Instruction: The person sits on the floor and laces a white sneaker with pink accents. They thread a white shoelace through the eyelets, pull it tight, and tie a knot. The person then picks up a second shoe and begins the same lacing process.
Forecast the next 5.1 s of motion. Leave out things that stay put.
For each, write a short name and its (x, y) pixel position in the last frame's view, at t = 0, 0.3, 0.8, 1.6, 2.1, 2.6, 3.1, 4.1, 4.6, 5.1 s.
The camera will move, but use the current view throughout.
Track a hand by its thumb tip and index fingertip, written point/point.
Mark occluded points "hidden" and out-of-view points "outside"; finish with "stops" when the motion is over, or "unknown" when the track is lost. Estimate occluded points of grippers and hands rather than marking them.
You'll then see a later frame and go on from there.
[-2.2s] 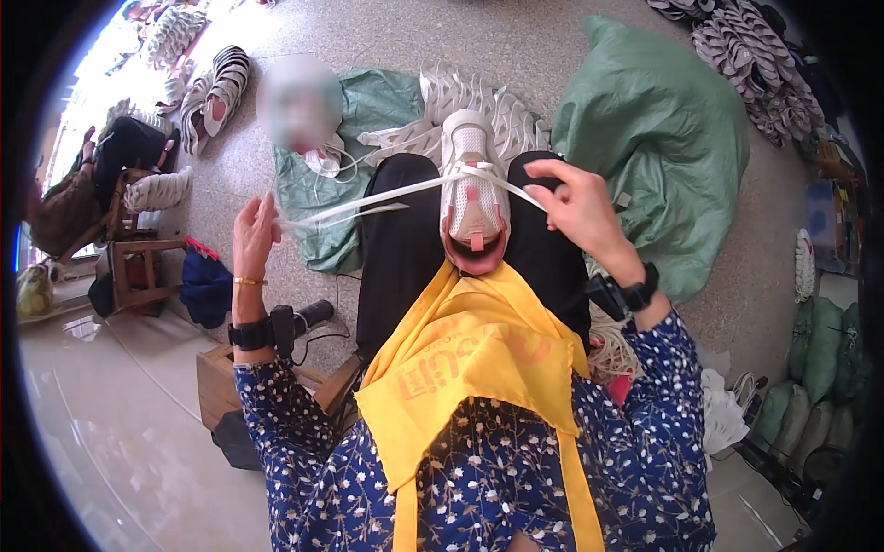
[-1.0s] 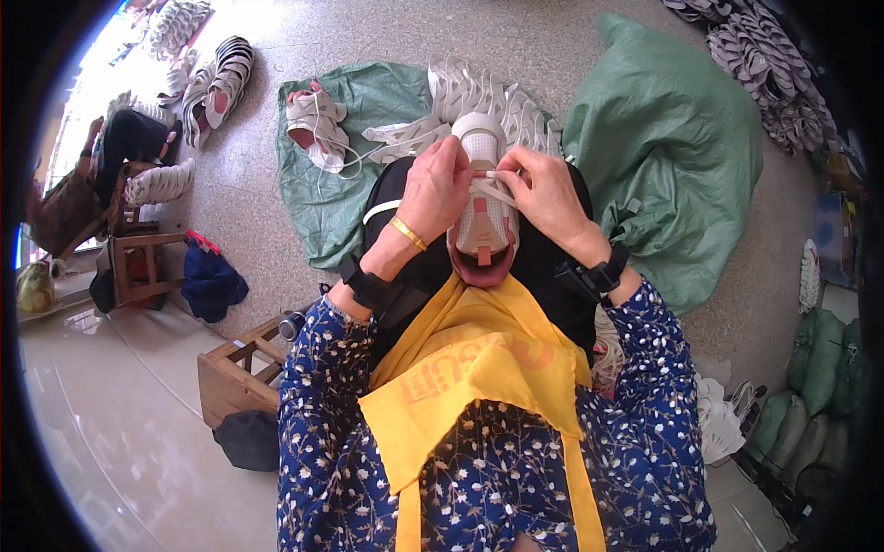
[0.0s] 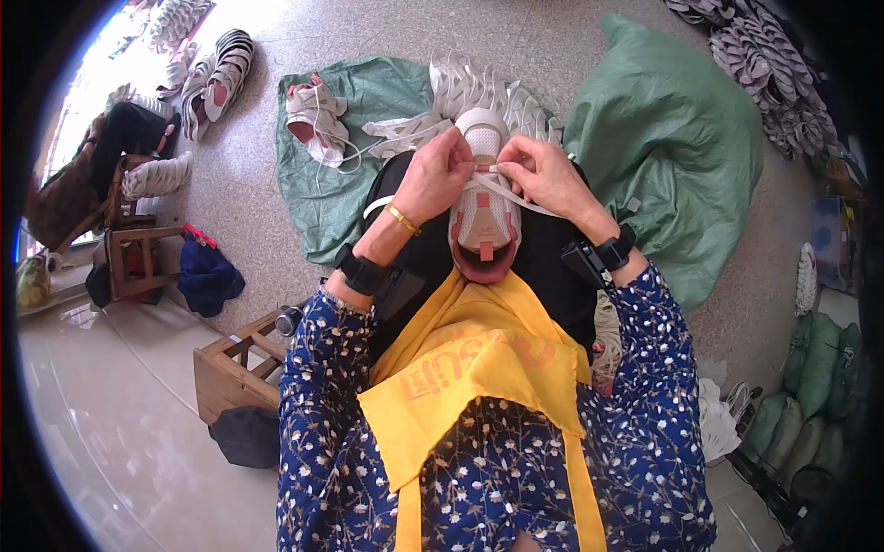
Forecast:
left hand: (469, 164)/(463, 158) (467, 163)/(459, 158) (473, 175)/(458, 158) (452, 185)/(444, 174) (460, 190)/(448, 186) (466, 183)/(456, 175) (460, 187)/(450, 181) (465, 194)/(454, 186) stops
right hand: (500, 166)/(503, 166) (500, 172)/(508, 167) (503, 186)/(513, 185) (503, 197)/(520, 193) (504, 198)/(520, 191) (506, 171)/(512, 166) (511, 192)/(518, 179) (495, 188)/(489, 178) (506, 187)/(497, 177) (520, 200)/(495, 174)

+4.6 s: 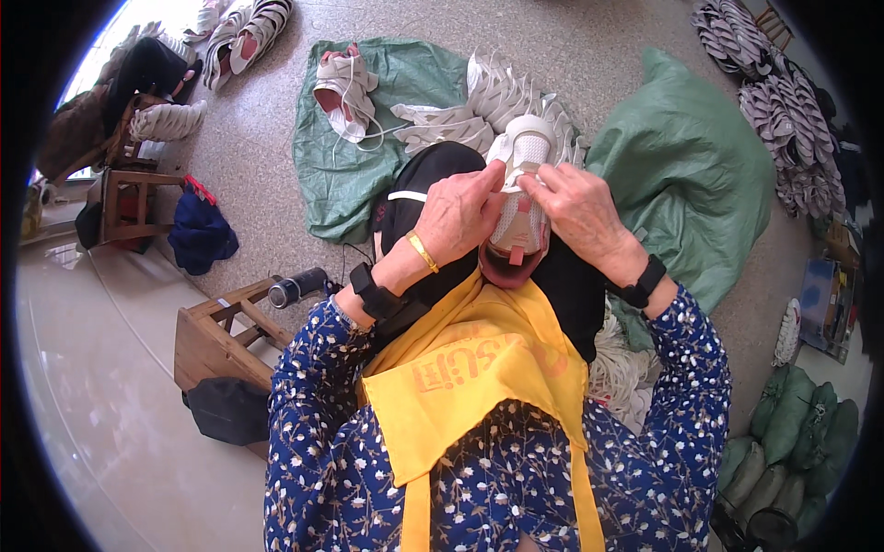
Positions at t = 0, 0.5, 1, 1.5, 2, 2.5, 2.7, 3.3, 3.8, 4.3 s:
left hand: (501, 195)/(494, 187) (498, 192)/(494, 184) (474, 179)/(480, 171) (381, 171)/(375, 168) (244, 179)/(238, 183) (215, 195)/(211, 195) (214, 176)/(211, 177) (451, 236)/(441, 238) (472, 188)/(464, 183) (473, 182)/(466, 181)
right hand: (540, 195)/(534, 183) (549, 211)/(531, 180) (579, 223)/(569, 203) (657, 274)/(656, 266) (687, 310)/(685, 301) (689, 307)/(686, 310) (684, 299)/(679, 304) (562, 236)/(558, 227) (552, 189)/(553, 167) (548, 186)/(550, 169)

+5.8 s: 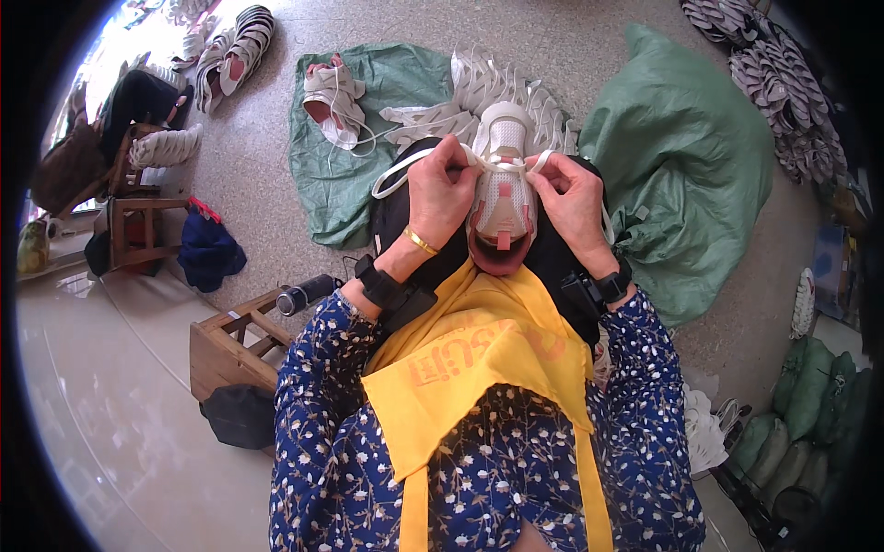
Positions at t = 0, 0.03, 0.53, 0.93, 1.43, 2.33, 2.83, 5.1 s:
left hand: (473, 164)/(463, 164) (474, 165)/(464, 165) (478, 164)/(473, 160) (485, 175)/(471, 160) (490, 187)/(485, 164) (486, 179)/(482, 165) (490, 182)/(483, 167) (509, 176)/(503, 163)
right hand: (530, 174)/(531, 164) (530, 174)/(531, 164) (527, 172)/(531, 163) (523, 185)/(536, 166) (539, 181)/(535, 162) (530, 180)/(527, 174) (526, 184)/(526, 176) (512, 121)/(509, 127)

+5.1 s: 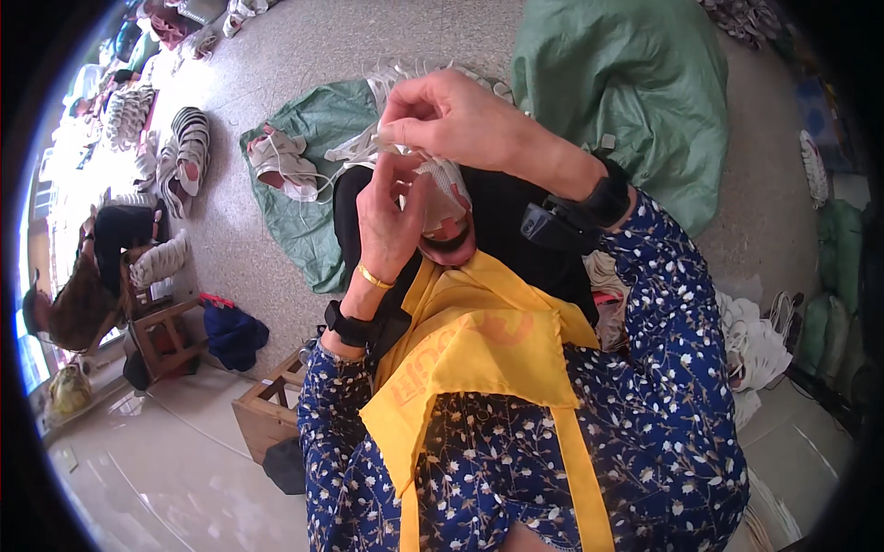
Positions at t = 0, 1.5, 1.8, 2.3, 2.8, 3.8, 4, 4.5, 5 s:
flat white shoelace: (418, 159) (422, 173) (425, 172) (432, 175) (432, 175) (421, 180) (422, 178) (418, 176) (406, 174)
left hand: (427, 175)/(417, 166) (385, 174)/(372, 169) (402, 187)/(396, 185) (412, 185)/(404, 174) (423, 197)/(405, 196) (369, 253)/(349, 251) (413, 228)/(389, 217) (410, 210)/(399, 202) (410, 202)/(400, 204)
right hand: (383, 133)/(390, 136) (494, 162)/(490, 155) (465, 172)/(468, 167) (540, 182)/(550, 188) (451, 158)/(454, 152) (454, 180)/(450, 161) (457, 181)/(454, 165) (432, 172)/(439, 162) (422, 166)/(424, 159)

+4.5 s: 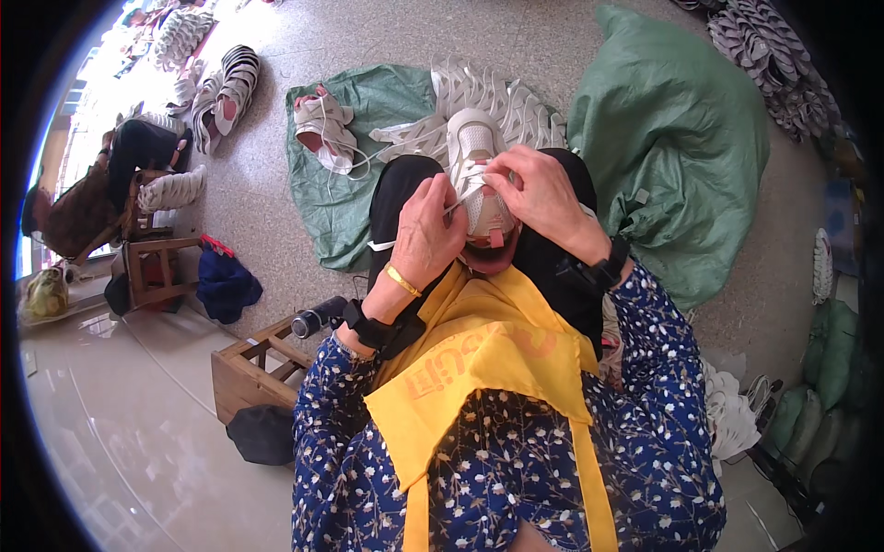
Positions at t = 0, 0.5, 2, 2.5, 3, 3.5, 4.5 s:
left hand: (457, 210)/(449, 199) (460, 203)/(451, 202) (308, 211)/(303, 211) (228, 240)/(223, 242) (223, 241)/(220, 241) (214, 176)/(214, 183) (436, 189)/(427, 193)
right hand: (488, 181)/(497, 173) (479, 172)/(483, 167) (658, 201)/(657, 198) (694, 212)/(689, 208) (707, 219)/(704, 218) (680, 183)/(678, 191) (519, 179)/(515, 171)

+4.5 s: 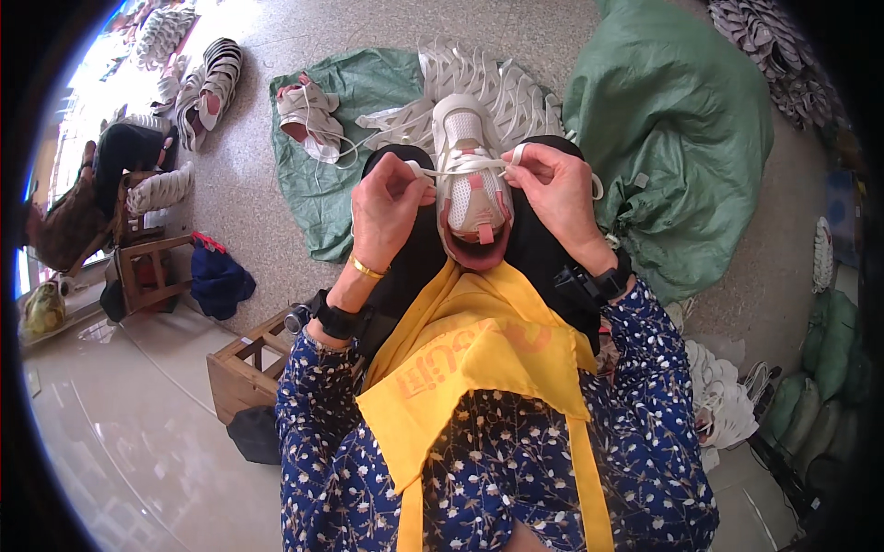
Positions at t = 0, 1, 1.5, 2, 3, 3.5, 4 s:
left hand: (422, 179)/(412, 183) (435, 172)/(424, 178) (442, 178)/(432, 180) (444, 176)/(428, 176) (449, 190)/(440, 170) stops
right hand: (512, 166)/(507, 157) (509, 170)/(508, 164) (508, 169)/(508, 164) (509, 170)/(518, 160) (513, 171)/(510, 157) (508, 174)/(504, 167) (477, 197)/(476, 192)

